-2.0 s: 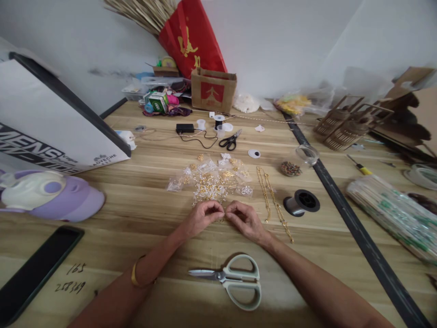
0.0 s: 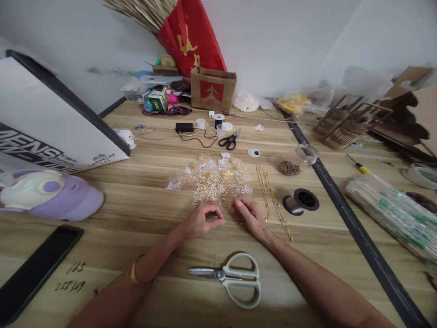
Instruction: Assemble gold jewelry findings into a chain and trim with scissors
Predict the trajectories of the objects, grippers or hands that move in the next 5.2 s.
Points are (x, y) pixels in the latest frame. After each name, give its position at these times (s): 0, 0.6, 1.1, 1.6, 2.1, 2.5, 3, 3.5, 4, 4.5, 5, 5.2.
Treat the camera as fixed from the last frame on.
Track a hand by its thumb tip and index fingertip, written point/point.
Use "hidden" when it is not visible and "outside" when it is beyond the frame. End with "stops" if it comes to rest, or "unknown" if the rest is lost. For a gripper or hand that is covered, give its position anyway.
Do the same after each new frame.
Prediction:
clear thread with small gold findings: (236, 223) (237, 223) (236, 223) (222, 219) (222, 218) (222, 217) (222, 217) (231, 222) (235, 219) (233, 217) stops
left hand: (226, 221)/(222, 223) (225, 218)/(220, 219) (224, 217)/(218, 218) (221, 217)/(217, 219) (219, 216)/(216, 218) (220, 215)/(217, 218) (220, 215)/(218, 217) (224, 218)/(227, 218) (225, 219)/(226, 222) (222, 217)/(223, 220) (219, 215)/(219, 219) (218, 214)/(219, 218)
right hand: (237, 202)/(233, 210) (242, 198)/(235, 208) (236, 205)/(235, 209) (224, 220)/(223, 220) (224, 219)/(222, 220) (224, 218)/(223, 219) (225, 217)/(223, 219) (231, 206)/(231, 209) (234, 202)/(234, 206) (239, 197)/(238, 201) (237, 198)/(237, 203) (235, 202)/(235, 205)

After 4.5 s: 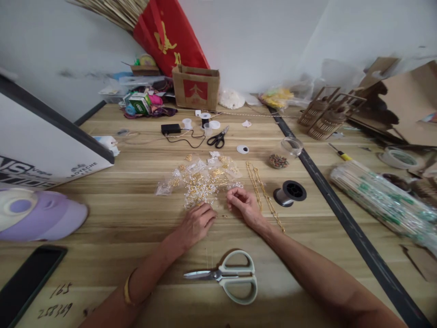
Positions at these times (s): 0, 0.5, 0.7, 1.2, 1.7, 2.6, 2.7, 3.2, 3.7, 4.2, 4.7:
left hand: (214, 217)/(216, 220) (211, 216)/(212, 219) (210, 215)/(211, 218) (211, 218)/(218, 218) (216, 225)/(222, 225) (223, 220)/(219, 221) (222, 220)/(219, 221) (220, 218)/(221, 221) (217, 213)/(219, 217) (209, 208)/(212, 211) (204, 220)/(200, 221)
right hand: (228, 196)/(229, 200) (226, 197)/(228, 201) (225, 201)/(226, 204) stops

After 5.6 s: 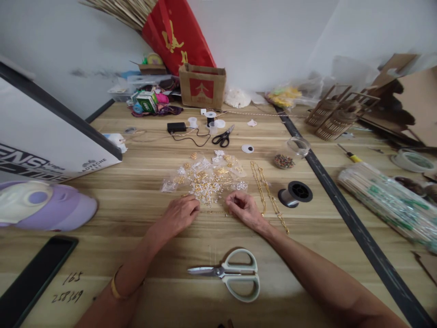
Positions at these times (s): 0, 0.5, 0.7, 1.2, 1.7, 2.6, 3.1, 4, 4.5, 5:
left hand: (196, 208)/(195, 216) (195, 210)/(197, 213) (199, 210)/(199, 214) (197, 212)/(196, 218) (191, 214)/(192, 219) (206, 212)/(206, 213) (230, 218)/(228, 213) (220, 212)/(217, 213) stops
right hand: (227, 203)/(228, 206) (227, 203)/(227, 206) (226, 203)/(228, 206) (226, 203)/(228, 206) (226, 203)/(227, 206) (227, 204)/(227, 207) (225, 211)/(222, 211) (233, 209)/(234, 212) stops

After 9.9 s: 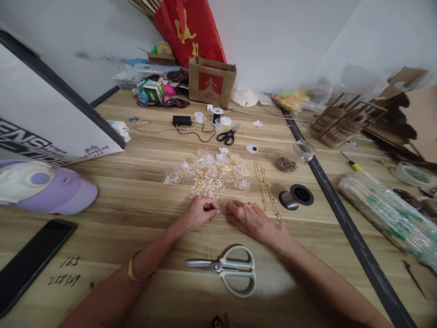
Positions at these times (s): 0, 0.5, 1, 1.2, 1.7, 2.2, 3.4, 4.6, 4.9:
left hand: (220, 212)/(219, 214) (220, 213)/(220, 214) (220, 214)/(219, 216) (220, 215)/(219, 216) (221, 211)/(223, 212) (216, 210)/(214, 214) (221, 214)/(220, 216) (218, 223)/(219, 227) (217, 224)/(217, 228)
right hand: (233, 214)/(231, 215) (234, 212)/(234, 214) (235, 210)/(236, 212) (235, 210)/(236, 213) (236, 211)/(236, 213) (239, 213)/(236, 215) (239, 208)/(237, 210) (244, 216)/(242, 219) (245, 216)/(242, 218)

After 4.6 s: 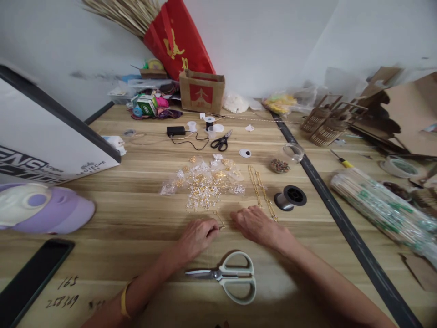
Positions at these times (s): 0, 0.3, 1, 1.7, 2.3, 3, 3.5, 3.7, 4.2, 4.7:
left hand: (215, 230)/(217, 234) (215, 232)/(216, 235) (214, 230)/(214, 234) (214, 230)/(214, 234) (216, 228)/(218, 230) (212, 221)/(213, 221) (217, 225)/(218, 228) (217, 229)/(218, 232) stops
right hand: (241, 222)/(239, 224) (242, 221)/(239, 223) (242, 220)/(241, 224) (233, 224)/(234, 225) (223, 228)/(222, 229) (223, 226)/(221, 229) (221, 226)/(219, 228) (223, 228)/(220, 228) (229, 216)/(230, 223) (229, 217)/(232, 224)

